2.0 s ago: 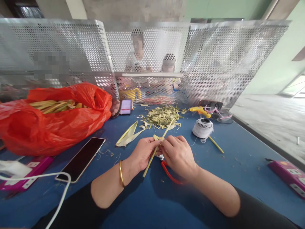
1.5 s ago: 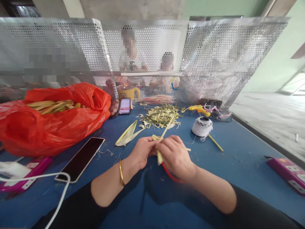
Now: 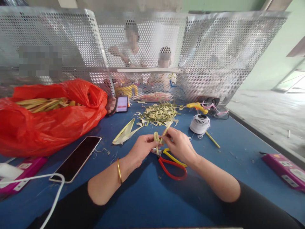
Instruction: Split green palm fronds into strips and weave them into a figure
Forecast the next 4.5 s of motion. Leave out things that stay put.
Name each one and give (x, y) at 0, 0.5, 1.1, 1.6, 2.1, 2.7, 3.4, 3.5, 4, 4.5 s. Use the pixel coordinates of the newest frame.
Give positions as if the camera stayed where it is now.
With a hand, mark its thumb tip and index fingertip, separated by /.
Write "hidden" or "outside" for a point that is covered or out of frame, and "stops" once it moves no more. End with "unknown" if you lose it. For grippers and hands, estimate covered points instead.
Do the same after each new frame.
woven pale green palm strips: (157, 138) (152, 134) (152, 133) (157, 137) (158, 137) (161, 147) (165, 149) (165, 148) (162, 143) (157, 137)
left hand: (165, 143)/(165, 141) (159, 136)/(158, 136) (156, 133)/(155, 133) (160, 139)/(155, 136) (162, 139)/(156, 138) (162, 150)/(165, 153) (174, 152)/(166, 160) (175, 153)/(166, 161) (169, 146)/(165, 153) (166, 139)/(159, 145)
right hand: (164, 136)/(165, 140) (161, 136)/(163, 138) (164, 128)/(161, 131) (163, 129)/(166, 138) (163, 143)/(166, 148) (163, 139)/(166, 145) (166, 127)/(169, 131) (167, 127)/(169, 131) (162, 130)/(167, 135) (153, 154)/(153, 156)

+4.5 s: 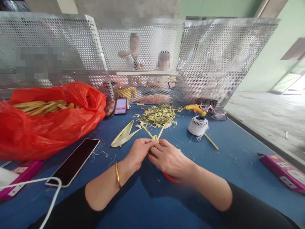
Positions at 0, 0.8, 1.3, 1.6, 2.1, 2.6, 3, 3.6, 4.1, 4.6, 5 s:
woven pale green palm strips: (155, 139) (152, 139) (152, 139) (156, 141) (160, 145) (164, 153) (163, 150) (154, 135) (155, 137) (157, 141) (167, 137)
left hand: (164, 142)/(158, 147) (156, 132)/(157, 138) (160, 135)/(155, 140) (163, 139)/(159, 143) (166, 145)/(163, 149) (173, 152)/(165, 162) (168, 147)/(166, 154) (159, 138)/(158, 134) (158, 137)/(158, 136) (163, 141)/(158, 143) (160, 152)/(169, 139)
right hand: (151, 156)/(151, 158) (148, 166)/(151, 171) (160, 141)/(164, 147) (162, 137)/(165, 145) (161, 136)/(165, 142) (157, 142)/(160, 147) (165, 131)/(164, 137) (157, 146)/(162, 154) (158, 133)/(159, 141) (162, 132)/(165, 137) (169, 126)/(170, 132)

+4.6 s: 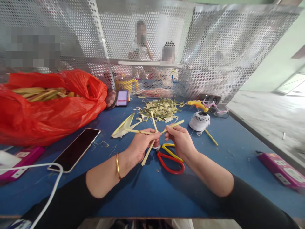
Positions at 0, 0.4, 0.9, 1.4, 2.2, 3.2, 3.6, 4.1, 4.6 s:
woven pale green palm strips: (158, 134) (169, 130) (162, 140) (156, 133) (161, 140) (156, 133) (155, 132) (155, 131) (157, 133)
left hand: (164, 134)/(159, 135) (161, 144)/(170, 132) (170, 140)/(169, 143) (159, 130)/(160, 134) (164, 138)/(165, 144) (156, 133)/(160, 135) (159, 133)/(162, 133) (160, 130)/(161, 131) (164, 133)/(163, 135)
right hand: (164, 125)/(167, 131) (171, 119)/(172, 126) (163, 126)/(168, 135) (158, 138)/(169, 145) (172, 119)/(173, 121) (166, 132)/(164, 135) (161, 134)/(161, 140) (157, 139)/(156, 141) (161, 131)/(162, 135)

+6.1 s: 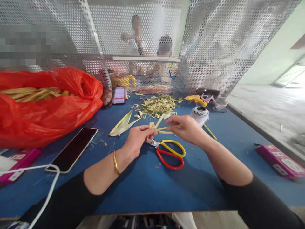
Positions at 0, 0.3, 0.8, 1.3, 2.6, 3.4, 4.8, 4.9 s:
woven pale green palm strips: (154, 128) (155, 129) (157, 130) (158, 133) (160, 135) (154, 127) (158, 136) (158, 136)
left hand: (157, 129)/(157, 131) (158, 131)/(158, 131) (160, 133)/(158, 131) (160, 136)/(160, 135) (166, 138)/(162, 144) (160, 127)/(156, 131) (164, 136)/(161, 141) (163, 136)/(160, 142)
right hand: (166, 128)/(166, 128) (164, 120)/(162, 123) (161, 132)/(165, 140) (160, 133)/(163, 135) (166, 121)/(165, 121) (150, 146)/(154, 150) (160, 125)/(165, 130) (161, 123)/(166, 130)

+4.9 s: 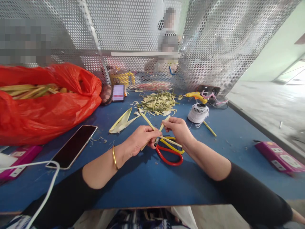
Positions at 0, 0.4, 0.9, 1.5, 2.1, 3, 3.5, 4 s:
woven pale green palm strips: (158, 133) (160, 137) (157, 131) (153, 123) (151, 124) (153, 127) (157, 133) (152, 121)
left hand: (163, 133)/(160, 138) (167, 136)/(160, 147) (161, 127)/(162, 133) (159, 126)/(156, 123) (156, 124)/(155, 125) (155, 119)/(155, 129) (161, 131)/(161, 136) (157, 124)/(159, 123)
right hand: (161, 120)/(165, 126) (156, 127)/(158, 132) (165, 117)/(165, 122) (155, 133)/(158, 141) (157, 127)/(159, 132) (158, 118)/(162, 129) (161, 118)/(162, 125) (152, 135)/(156, 140)

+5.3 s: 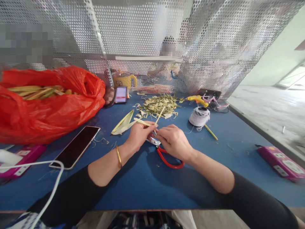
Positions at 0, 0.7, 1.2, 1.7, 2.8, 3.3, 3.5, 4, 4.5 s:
woven pale green palm strips: (154, 126) (159, 133) (161, 134) (163, 141) (157, 127) (156, 127) (158, 130) (156, 129) (153, 125)
left hand: (159, 126)/(157, 126) (164, 134)/(165, 132) (165, 134)/(165, 137) (169, 143)/(166, 152) (161, 129)/(162, 128) (164, 131)/(164, 128) (164, 132)/(166, 131) (163, 130)/(161, 128) (157, 129)/(156, 126)
right hand: (157, 134)/(160, 142) (161, 122)/(163, 126) (164, 121)/(166, 123) (161, 128)/(163, 133) (159, 132)/(160, 135) (159, 132)/(156, 136) (160, 128)/(162, 131) (157, 128)/(162, 133) (157, 135)/(153, 137)

